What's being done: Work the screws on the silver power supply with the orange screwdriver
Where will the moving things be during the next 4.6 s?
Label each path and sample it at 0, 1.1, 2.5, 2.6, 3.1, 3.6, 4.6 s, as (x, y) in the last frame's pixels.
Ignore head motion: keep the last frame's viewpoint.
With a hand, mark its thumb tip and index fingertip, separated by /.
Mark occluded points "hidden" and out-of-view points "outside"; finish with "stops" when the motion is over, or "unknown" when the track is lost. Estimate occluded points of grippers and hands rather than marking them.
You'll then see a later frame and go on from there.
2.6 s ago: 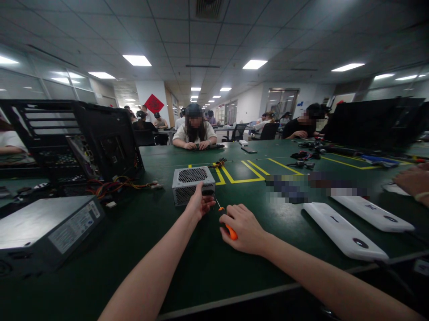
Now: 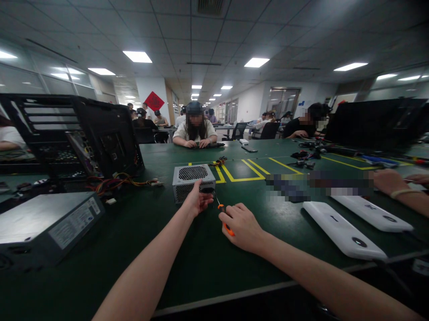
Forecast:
orange and black screwdriver: (225, 217) (223, 211) (227, 204) (229, 204) (226, 208) stops
right hand: (224, 224)/(221, 220) (222, 219)/(221, 212) (227, 213)/(224, 210) (226, 212)/(226, 209) (224, 219)/(220, 214) (225, 220)/(219, 214) (227, 217)/(220, 211)

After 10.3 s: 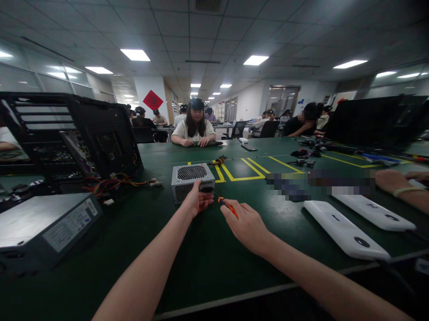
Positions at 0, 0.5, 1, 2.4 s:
left hand: (200, 180)/(213, 193) (200, 180)/(213, 194) (200, 180)/(212, 195) (213, 209)/(213, 204)

